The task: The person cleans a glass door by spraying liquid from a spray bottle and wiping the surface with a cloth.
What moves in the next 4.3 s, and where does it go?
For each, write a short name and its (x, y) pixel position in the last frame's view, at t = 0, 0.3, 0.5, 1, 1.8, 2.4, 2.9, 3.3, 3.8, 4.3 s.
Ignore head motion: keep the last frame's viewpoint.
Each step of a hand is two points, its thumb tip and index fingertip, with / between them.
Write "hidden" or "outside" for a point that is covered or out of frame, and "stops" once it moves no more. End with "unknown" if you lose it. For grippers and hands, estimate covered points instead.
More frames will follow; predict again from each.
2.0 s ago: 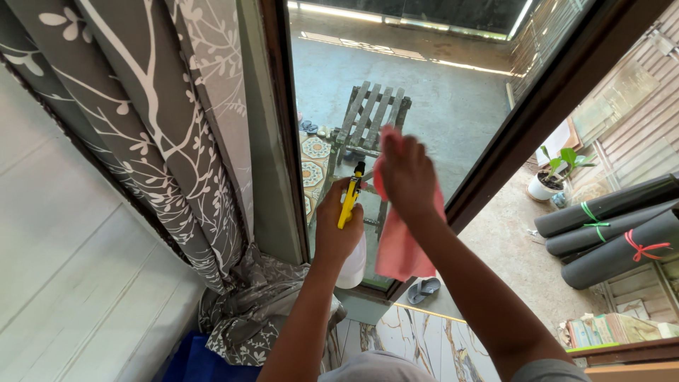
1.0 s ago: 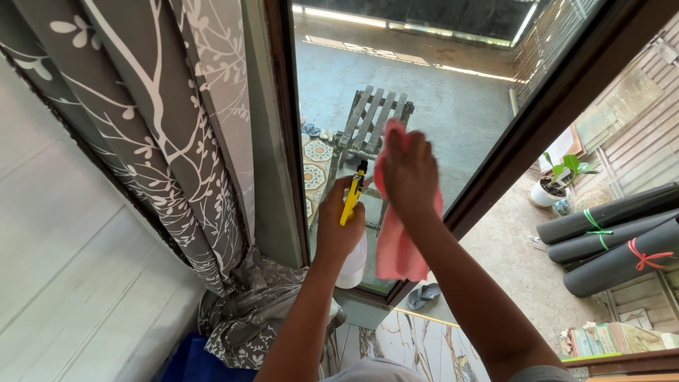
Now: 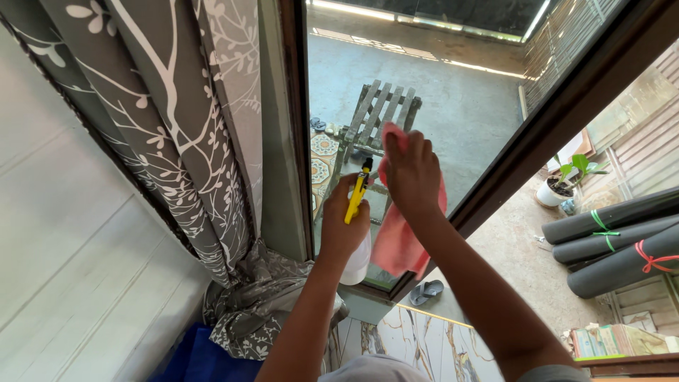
white spray bottle with yellow trigger head: (355, 227) (354, 231) (351, 232) (351, 234) (352, 235) (353, 236) (353, 238) (350, 240) (344, 241) (344, 240)
pink cleaning cloth: (405, 214) (430, 209) (439, 202) (428, 202) (420, 207) (430, 210) (425, 208) (394, 210) (410, 205) (411, 202)
left hand: (361, 202)/(362, 178) (359, 204)/(363, 183) (357, 205)/(360, 183) (357, 206)/(361, 184) (357, 208)/(362, 185) (359, 210)/(364, 187) (360, 212)/(366, 189) (356, 214)/(362, 191) (351, 214)/(356, 192) (350, 214)/(356, 193)
right hand: (392, 156)/(389, 132) (405, 152)/(394, 129) (416, 141)/(408, 116) (409, 141)/(397, 122) (398, 148)/(384, 129) (422, 150)/(414, 134) (424, 169)/(436, 148) (392, 155)/(399, 138) (431, 156)/(444, 139) (437, 146)/(440, 131)

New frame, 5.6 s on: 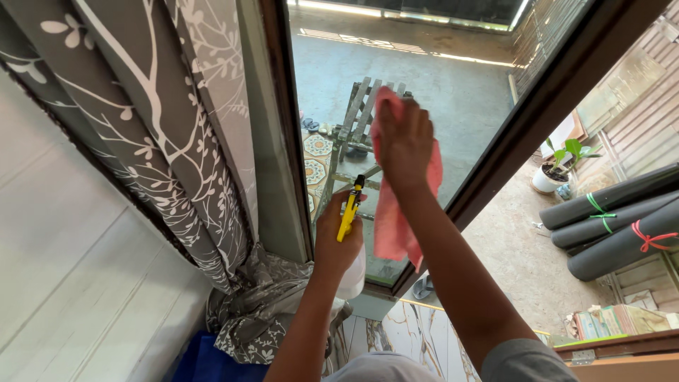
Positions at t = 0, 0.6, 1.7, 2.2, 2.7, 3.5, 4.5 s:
white spray bottle with yellow trigger head: (348, 243) (344, 236) (334, 238) (335, 240) (333, 239) (337, 236) (324, 238)
pink cleaning cloth: (400, 186) (405, 185) (408, 181) (401, 192) (391, 194) (392, 194) (380, 173)
left hand: (354, 217)/(357, 194) (349, 208)/(353, 187) (342, 210)/(344, 188) (340, 213)/(344, 190) (339, 213)/(341, 191) (342, 210)/(345, 186) (326, 213)/(323, 186)
right hand: (385, 120)/(385, 99) (420, 114)/(423, 110) (389, 124)/(381, 100) (366, 133)/(357, 116) (361, 143)/(345, 126) (353, 145)/(341, 133) (357, 109)/(348, 87)

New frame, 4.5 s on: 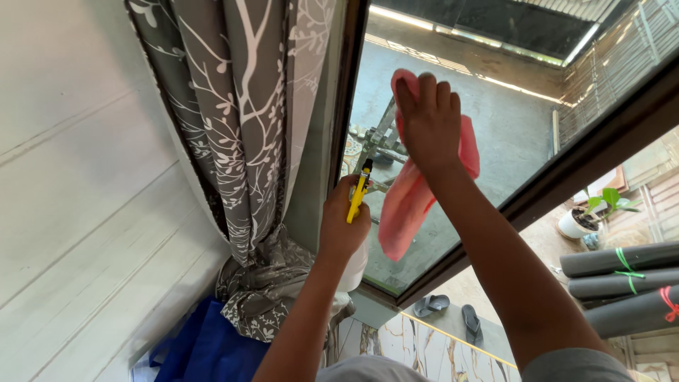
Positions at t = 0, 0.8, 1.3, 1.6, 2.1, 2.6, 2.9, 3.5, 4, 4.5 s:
white spray bottle with yellow trigger head: (353, 227) (352, 229) (348, 232) (348, 234) (340, 238) (338, 237) (337, 239) (345, 256) (378, 290) (388, 274)
pink cleaning cloth: (418, 176) (409, 172) (404, 186) (401, 167) (394, 174) (394, 176) (399, 167) (401, 233) (414, 280) (402, 241)
left hand: (359, 203)/(362, 177) (358, 203)/(360, 178) (353, 209)/(354, 181) (353, 210)/(352, 182) (346, 214)/(346, 186) (346, 213)/(347, 185) (344, 216)/(347, 189) (353, 243)/(365, 217) (384, 284)/(410, 262) (395, 261)/(412, 232)
right hand: (409, 110)/(406, 86) (392, 111)/(387, 86) (375, 125)/(365, 107) (381, 103)/(376, 76) (377, 109)/(370, 89) (370, 120)/(365, 92) (380, 102)/(374, 84) (421, 215)/(426, 195) (409, 265)/(416, 241) (430, 256)/(439, 248)

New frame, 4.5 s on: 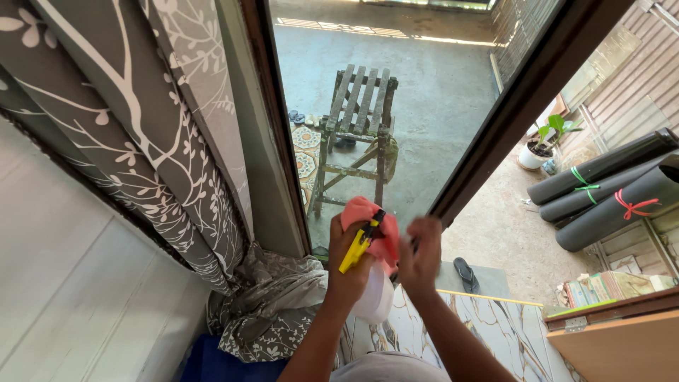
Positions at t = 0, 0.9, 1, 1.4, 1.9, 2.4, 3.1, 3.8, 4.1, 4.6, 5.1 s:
white spray bottle with yellow trigger head: (366, 270) (377, 249) (377, 248) (383, 252) (381, 260) (393, 259) (399, 203) (391, 172) (391, 174) (411, 199) (417, 221)
pink cleaning cloth: (372, 233) (354, 220) (354, 221) (362, 218) (371, 227) (358, 239) (348, 234) (331, 244) (335, 244) (346, 194) (344, 156)
left hand: (371, 254)/(379, 222) (384, 224)/(387, 198) (385, 224)/(385, 197) (393, 232)/(387, 202) (400, 250)/(394, 209) (404, 249)/(392, 218) (353, 221)/(324, 201) (319, 219)/(299, 205) (323, 217)/(303, 201) (347, 158)/(319, 135) (365, 115)/(359, 86)
right hand: (404, 239)/(410, 229) (368, 264)/(387, 217) (371, 267)/(389, 215) (381, 265)/(395, 223) (382, 272)/(394, 233) (391, 258)/(419, 217) (390, 170)/(387, 150) (381, 133)/(376, 113) (381, 136)/(376, 117) (406, 165)/(409, 140) (417, 185)/(417, 156)

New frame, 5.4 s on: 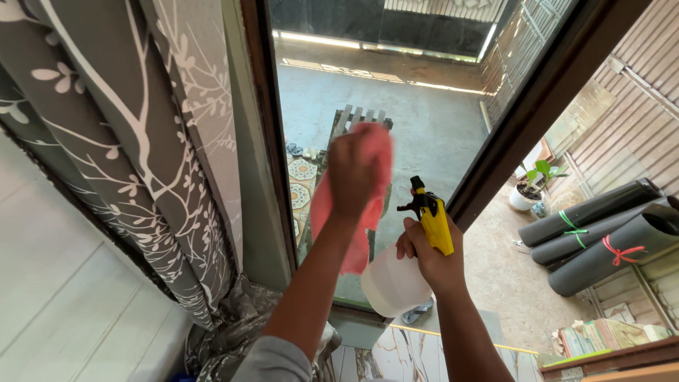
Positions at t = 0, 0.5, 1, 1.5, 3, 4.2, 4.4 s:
white spray bottle with yellow trigger head: (410, 255) (404, 264) (407, 263) (414, 262) (414, 266) (388, 269) (387, 267)
pink cleaning cloth: (355, 191) (336, 178) (359, 163) (373, 168) (348, 192) (294, 194) (300, 181)
left hand: (370, 150)/(361, 126) (342, 135)/(327, 120) (362, 124)/(352, 99) (386, 129)/(377, 102) (357, 148)/(350, 128) (312, 139)/(299, 116) (309, 134)/(303, 107)
right hand: (407, 221)/(411, 194) (398, 230)/(397, 204) (402, 231)/(401, 209) (408, 224)/(410, 228) (409, 228)/(409, 202) (377, 231)/(375, 229) (373, 230)/(374, 228)

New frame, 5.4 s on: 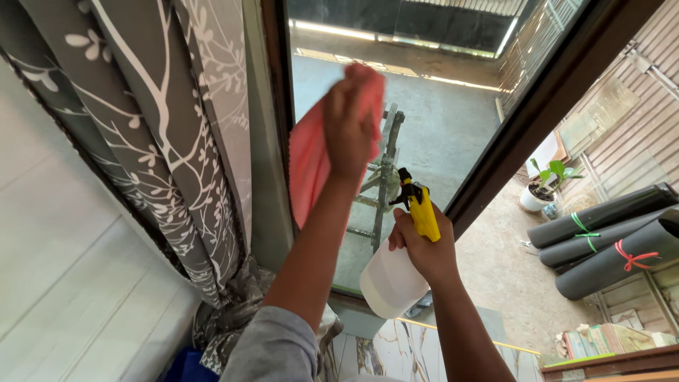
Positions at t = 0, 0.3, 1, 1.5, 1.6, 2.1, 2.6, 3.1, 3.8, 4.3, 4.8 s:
white spray bottle with yellow trigger head: (405, 250) (407, 250) (414, 247) (425, 249) (425, 249) (429, 260) (438, 255) (458, 254) (456, 253) (445, 246) (444, 251)
pink cleaning cloth: (333, 140) (345, 151) (357, 174) (372, 183) (371, 168) (386, 157) (405, 169) (419, 179) (411, 164) (412, 166) (324, 154)
left hand: (364, 112)/(368, 82) (362, 114)/(367, 90) (405, 137)/(418, 121) (389, 147)/(402, 128) (375, 122)/(379, 103) (427, 112)/(441, 89) (456, 132)/(478, 112) (479, 153)/(502, 122) (460, 132)/(476, 98) (473, 147)/(498, 117) (321, 97)/(315, 79)
right hand: (399, 213)/(397, 192) (399, 210)/(399, 210) (411, 206)/(410, 193) (422, 209)/(423, 188) (423, 212)/(423, 189) (426, 220)/(426, 212) (440, 213)/(438, 219) (465, 212)/(464, 213) (467, 212)/(466, 208) (455, 202)/(453, 201) (448, 206)/(447, 200)

